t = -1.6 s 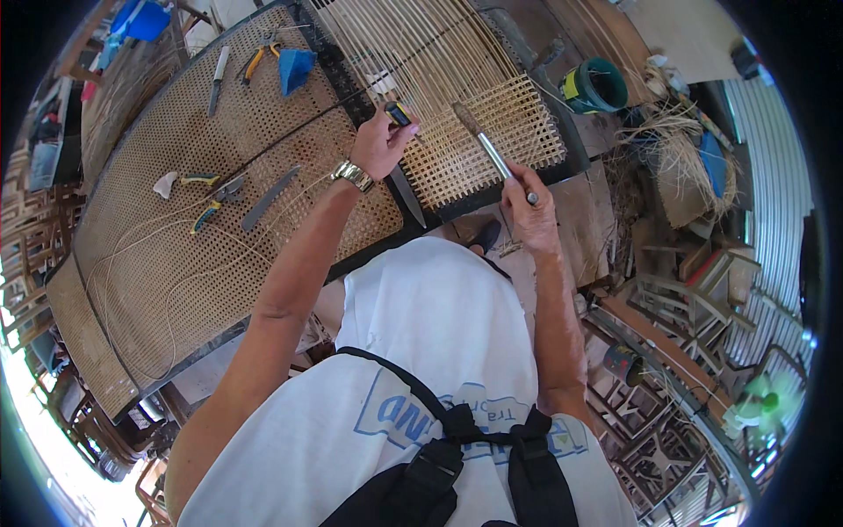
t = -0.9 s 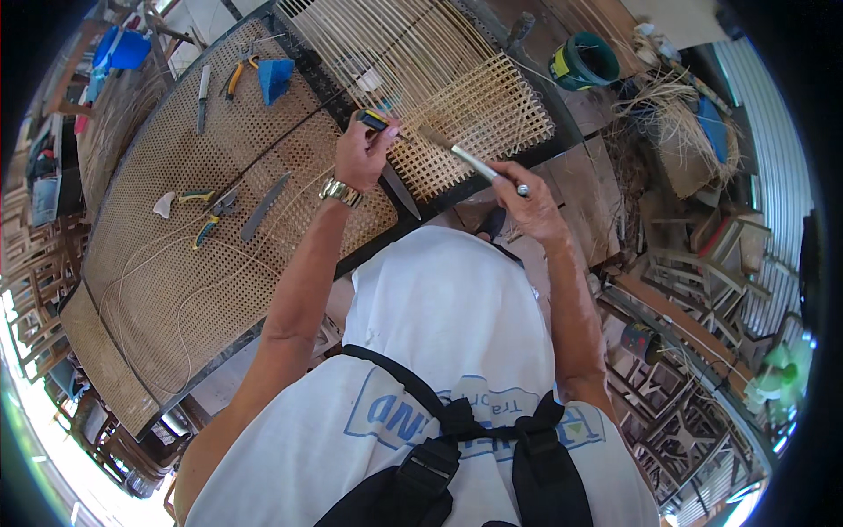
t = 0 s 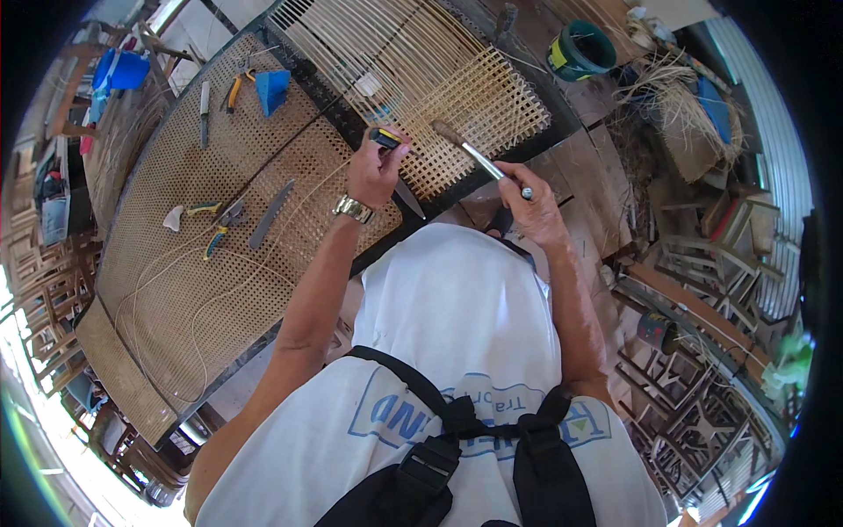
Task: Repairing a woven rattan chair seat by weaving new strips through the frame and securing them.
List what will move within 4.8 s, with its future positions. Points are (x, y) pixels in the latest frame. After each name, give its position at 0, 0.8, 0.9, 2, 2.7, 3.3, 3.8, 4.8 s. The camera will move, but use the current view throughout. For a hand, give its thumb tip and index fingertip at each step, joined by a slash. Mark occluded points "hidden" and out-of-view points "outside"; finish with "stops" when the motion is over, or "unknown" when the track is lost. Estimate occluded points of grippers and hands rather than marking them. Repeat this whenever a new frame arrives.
silver-handled metal tool: (482, 159) (499, 185) (497, 182) (493, 182) (498, 167) (461, 133) (448, 113) (465, 124)
black and yellow handled awl: (386, 138) (388, 148) (388, 146) (400, 158) (347, 129) (375, 109) (357, 95) (378, 98)
left hand: (405, 145)/(397, 136) (408, 152)/(399, 144) (409, 151)/(399, 142) (419, 161)/(405, 153) (371, 124)/(359, 125) (391, 114)/(378, 107) (376, 101)/(362, 96) (391, 106)/(376, 97)
right hand: (500, 182)/(492, 168) (518, 216)/(513, 200) (516, 212)/(511, 196) (512, 207)/(504, 192) (518, 195)/(510, 177) (476, 160)/(472, 142) (467, 138)/(462, 123) (485, 145)/(477, 130)

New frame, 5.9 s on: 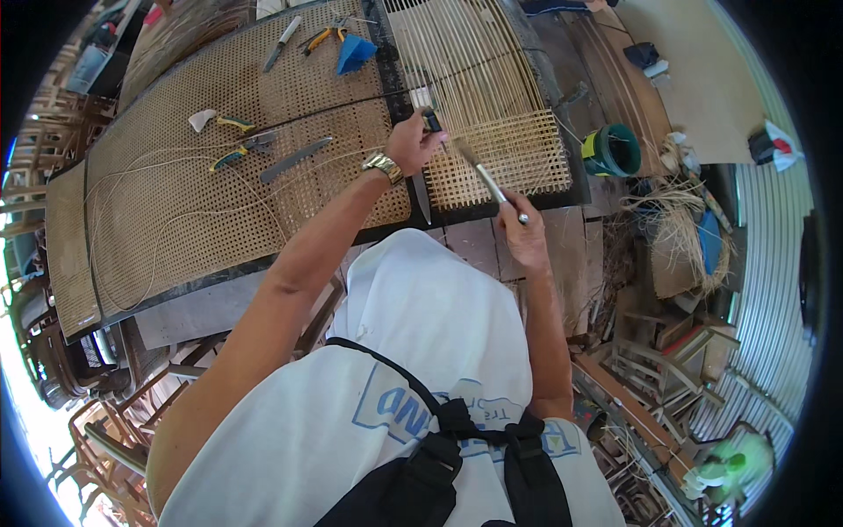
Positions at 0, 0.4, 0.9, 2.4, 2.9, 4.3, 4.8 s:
silver-handled metal tool: (489, 180) (491, 182) (516, 206) (444, 202) (444, 194) (472, 209) (468, 205)
black and yellow handled awl: (431, 121) (432, 130) (367, 124) (410, 124) (410, 120) (351, 133) (394, 125)
left hand: (444, 136)/(437, 122) (443, 142)/(438, 132) (393, 127)/(386, 123) (425, 130)/(416, 123) (423, 126)/(415, 120) (376, 132)/(365, 127) (412, 128)/(403, 123)
right hand: (505, 201)/(503, 189) (501, 208)/(499, 195) (522, 234)/(521, 219) (461, 216)/(457, 201) (459, 207)/(456, 194) (488, 241)/(486, 219) (478, 233)/(477, 215)

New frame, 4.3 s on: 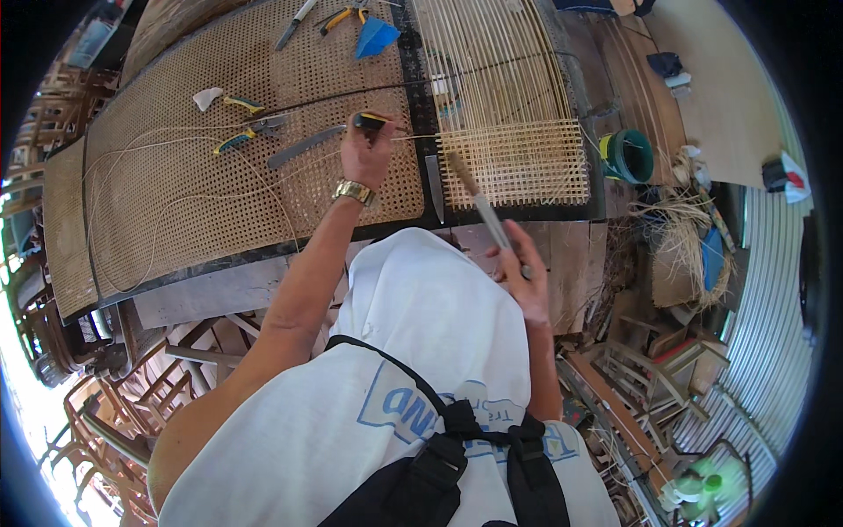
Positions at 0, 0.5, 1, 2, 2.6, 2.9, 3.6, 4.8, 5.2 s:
silver-handled metal tool: (489, 216) (484, 210) (461, 184) (451, 209) (449, 221) (452, 221) (505, 200) (461, 203) (464, 198)
black and yellow handled awl: (369, 123) (415, 118) (426, 117) (423, 123) (408, 126) (424, 128) (434, 114) (427, 117) (424, 112)
long loose rattan strip: (329, 150) (348, 147) stops
left hand: (395, 124)/(384, 117) (433, 124)/(425, 117) (442, 126)/(433, 116) (439, 132)/(430, 124) (431, 134)/(421, 125) (440, 139)/(435, 132) (452, 122)/(442, 116) (445, 123)/(433, 117) (443, 120)/(430, 113)
right hand: (502, 251)/(501, 227) (492, 240)/(492, 221) (464, 213)/(465, 195) (463, 227)/(463, 207) (468, 245)/(466, 225) (469, 245)/(466, 225) (508, 230)/(510, 213) (473, 222)/(472, 203) (475, 217)/(476, 199)

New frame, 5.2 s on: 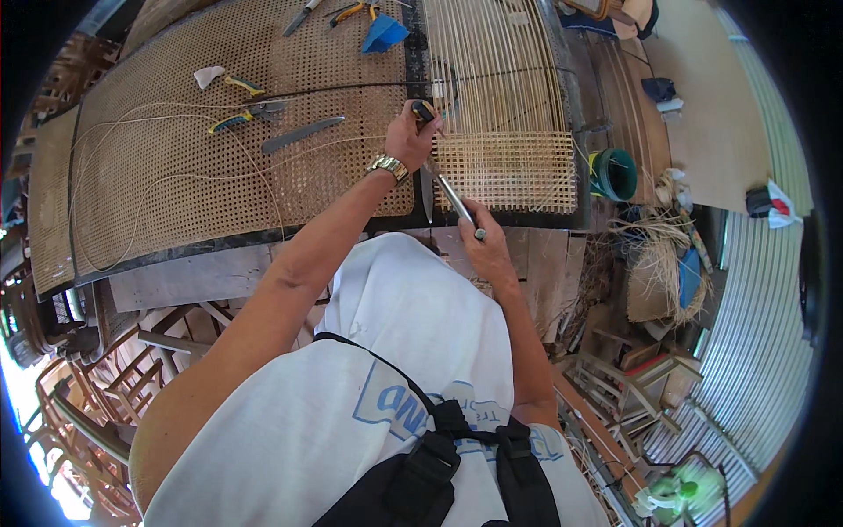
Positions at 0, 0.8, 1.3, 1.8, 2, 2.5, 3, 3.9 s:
silver-handled metal tool: (454, 199) (507, 218) (498, 213) (489, 248) (484, 244) (490, 226) (511, 214) (527, 238)
black and yellow handled awl: (423, 112) (421, 125) (440, 143) (418, 154) (424, 164) (415, 112) (346, 129) (380, 30)
long loose rattan strip: (340, 141) (340, 141) (340, 141) (340, 141) (340, 141) (340, 141) (323, 143) (363, 146)
left hand: (441, 121)/(428, 114) (436, 135)/(426, 128) (454, 154)/(445, 142) (434, 165)/(427, 156) (439, 173)/(430, 164) (433, 120)/(425, 116) (367, 133)/(363, 134) (386, 39)/(375, 29)
right hand: (464, 218)/(466, 201) (507, 250)/(509, 233) (500, 245)/(503, 228) (494, 277)/(495, 261) (489, 276)/(491, 259) (494, 257)/(496, 241) (512, 244)/(512, 228) (526, 269)/(526, 256)

